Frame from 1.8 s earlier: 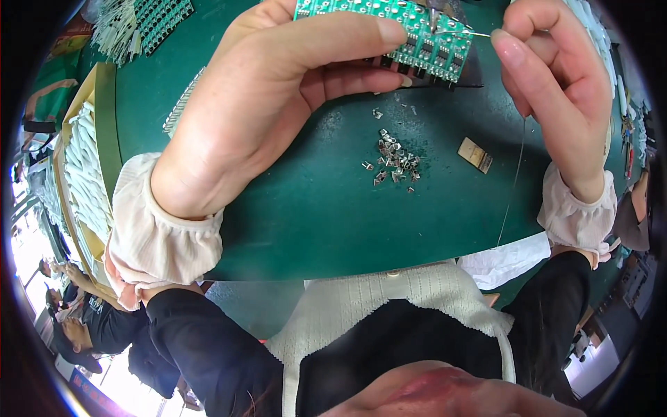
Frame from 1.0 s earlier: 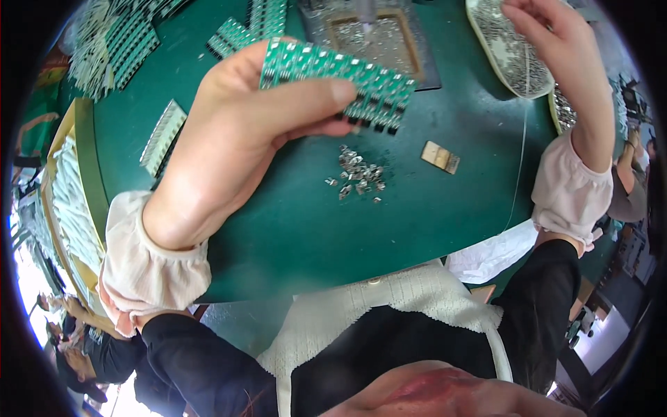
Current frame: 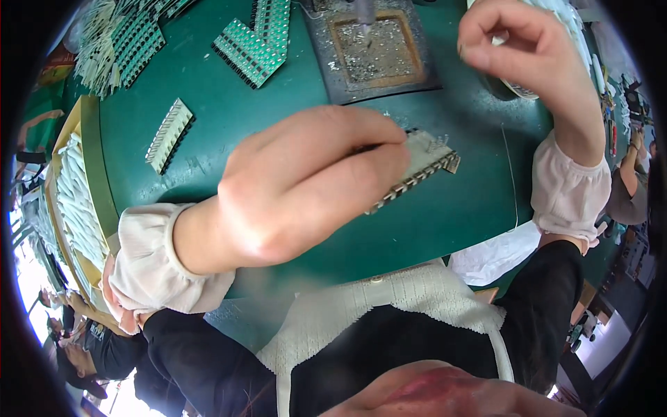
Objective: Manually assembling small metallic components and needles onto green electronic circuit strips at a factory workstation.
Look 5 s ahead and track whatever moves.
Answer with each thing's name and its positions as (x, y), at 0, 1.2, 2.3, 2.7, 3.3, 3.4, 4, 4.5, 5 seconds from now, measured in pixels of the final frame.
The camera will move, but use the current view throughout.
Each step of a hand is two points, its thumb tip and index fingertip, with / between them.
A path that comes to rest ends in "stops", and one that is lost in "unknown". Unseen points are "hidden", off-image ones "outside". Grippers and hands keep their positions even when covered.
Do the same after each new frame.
green circuit board strip: (409, 165) (397, 153) (400, 171) (353, 91) (344, 32) (345, 33) (352, 85) (367, 151) (407, 158)
thin silver solder wire: (505, 136) (456, 105) (448, 104) (491, 122) (484, 110) (484, 111) (518, 102) (532, 126) (490, 93)
left hand: (364, 174)/(393, 150) (346, 167)/(377, 133) (359, 192)/(385, 153) (348, 108)/(358, 78) (319, 20)/(341, 21) (312, 19)/(335, 19) (334, 84)/(341, 69) (354, 162)/(357, 148) (354, 189)/(385, 170)
right hand: (469, 58)/(467, 52) (418, 133)/(420, 115) (417, 165)/(426, 129) (413, 103)/(416, 83) (396, 81)/(400, 66) (398, 76)/(401, 62) (504, 53)/(507, 46) (504, 49)/(510, 48) (447, 88)/(449, 75)

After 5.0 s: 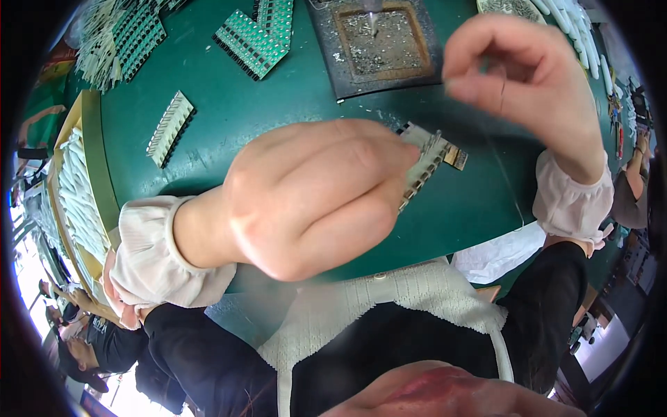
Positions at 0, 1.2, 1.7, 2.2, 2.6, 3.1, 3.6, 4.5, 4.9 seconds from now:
green circuit board strip: (417, 162) (411, 163) (389, 116) (365, 29) (362, 29) (370, 72) (379, 142) (413, 128) (417, 139)
thin silver solder wire: (502, 99) (465, 128) (500, 125) (511, 137) (508, 143) (517, 110) (548, 125) (485, 137) (482, 143)
left hand: (363, 190)/(394, 174) (360, 170)/(396, 146) (353, 127)/(373, 104) (309, 15)/(334, 7) (321, 18)/(343, 12) (319, 56)/(336, 43) (355, 153)/(360, 139) (351, 132)/(384, 108) (355, 151)/(394, 118)
right hand: (459, 92)/(462, 78) (438, 154)/(437, 131) (437, 78)/(439, 59) (440, 32)/(459, 21) (427, 35)/(436, 20) (510, 53)/(513, 42) (518, 57)/(524, 53) (436, 109)/(428, 93) (435, 117)/(431, 104)

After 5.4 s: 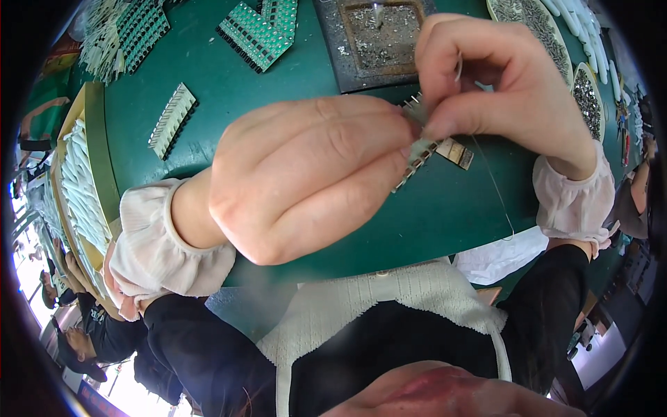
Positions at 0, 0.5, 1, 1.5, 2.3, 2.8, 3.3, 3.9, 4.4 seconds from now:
green circuit board strip: (417, 149) (379, 61) (375, 44) (380, 47) (404, 177) (416, 175) (405, 162) (401, 155) (400, 149)
thin silver solder wire: (478, 148) (504, 159) (495, 165) (507, 147) (541, 134) (538, 130) (537, 127) (535, 123) (529, 127)
left hand: (360, 166)/(397, 144) (324, 49)/(335, 46) (315, 18)/(313, 26) (315, 24)/(320, 31) (368, 185)/(386, 176) (370, 186)/(401, 180) (358, 175)/(396, 160) (355, 172)/(390, 159) (358, 166)/(391, 152)
right hand: (428, 142)/(443, 115) (443, 61)/(446, 41) (444, 33)/(438, 15) (462, 14)/outside (520, 48)/(527, 50) (520, 44)/(528, 45) (506, 57)/(511, 47) (507, 47)/(513, 41) (508, 41)/(512, 38)

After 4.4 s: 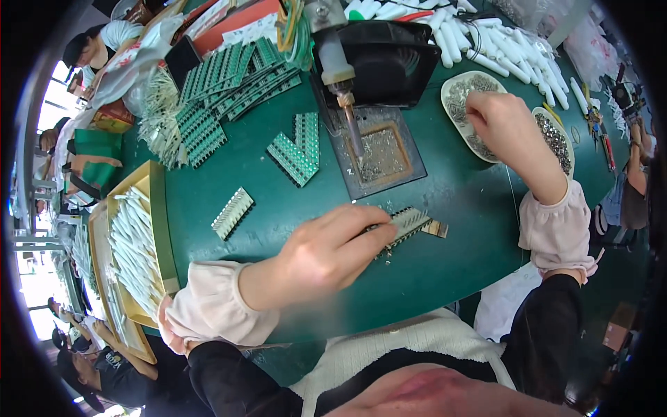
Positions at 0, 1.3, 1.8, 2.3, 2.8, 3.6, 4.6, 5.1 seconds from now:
green circuit board strip: (398, 225) (395, 223) (394, 226) (396, 222) (370, 164) (370, 157) (406, 241) (400, 217)
thin silver solder wire: (509, 179) (441, 214) (445, 217) (442, 213) (458, 215) (453, 218) (446, 234) (435, 204)
left hand: (372, 243)/(390, 227) (367, 234)/(378, 219) (363, 235)/(377, 219) (366, 231)/(378, 222) (338, 156)/(344, 156) (328, 147)/(334, 152) (374, 267)/(387, 245) (364, 246)/(381, 221)
right hand: (474, 114)/(476, 110) (411, 210)/(407, 196) (410, 216)/(407, 207) (408, 207)/(400, 197) (409, 144)/(410, 145) (411, 136)/(406, 131) (423, 233)/(418, 221) (417, 188)/(409, 179)

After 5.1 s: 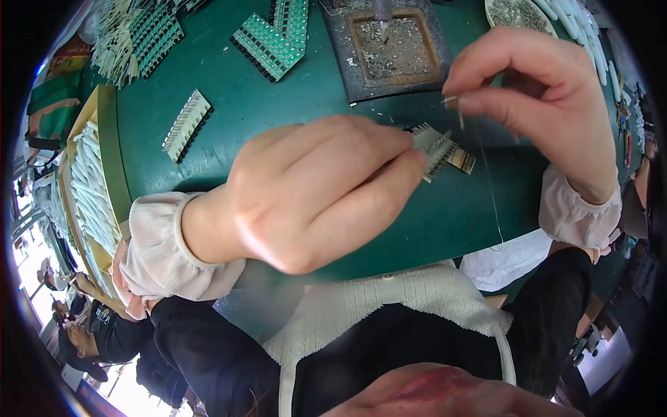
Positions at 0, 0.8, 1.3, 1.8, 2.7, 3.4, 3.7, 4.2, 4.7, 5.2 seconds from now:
green circuit board strip: (429, 151) (432, 181) (440, 149) (422, 82) (416, 70) (340, 135) (384, 144) (408, 157) (377, 95) (371, 97)
thin silver solder wire: (482, 146) (492, 195) (506, 159) (523, 183) (515, 177) (543, 118) (546, 129) (523, 158) (485, 165) (484, 171)
left hand: (369, 183)/(402, 153) (376, 191)/(410, 167) (376, 191)/(410, 167) (338, 55)/(349, 53) (329, 35)/(342, 42) (290, 159)/(308, 146) (330, 156)/(361, 136) (357, 156)/(389, 146) (360, 150)/(382, 147) (358, 164)/(381, 142)
right hand: (458, 115)/(452, 100) (448, 172)/(447, 152) (459, 112)/(465, 80) (491, 65)/(496, 47) (482, 53)/(483, 39) (527, 43)/(528, 33) (520, 50)/(521, 40) (492, 71)/(491, 56) (439, 138)/(433, 117) (439, 138)/(440, 121)

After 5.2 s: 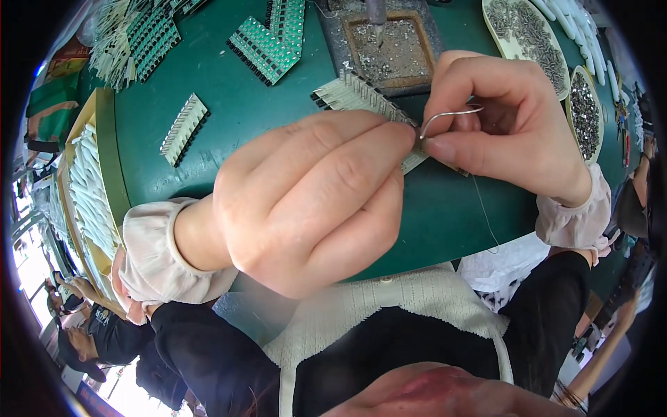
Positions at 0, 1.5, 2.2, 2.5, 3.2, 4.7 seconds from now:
green circuit board strip: (370, 113) (392, 119) (395, 119) (395, 123) (409, 192) (414, 142)
thin silver solder wire: (476, 183) (509, 175) (506, 177) (514, 176) (541, 124) (484, 163)
left hand: (357, 176)/(378, 158) (344, 57)/(344, 59) (344, 42)/(339, 56) (346, 48)/(341, 61) (360, 201)/(370, 199) (370, 165)/(388, 169)
right hand: (434, 152)/(436, 136) (475, 71)/(471, 38) (487, 67)/(486, 36) (486, 52)/(482, 27) (519, 46)/(522, 42) (466, 123)/(463, 105)

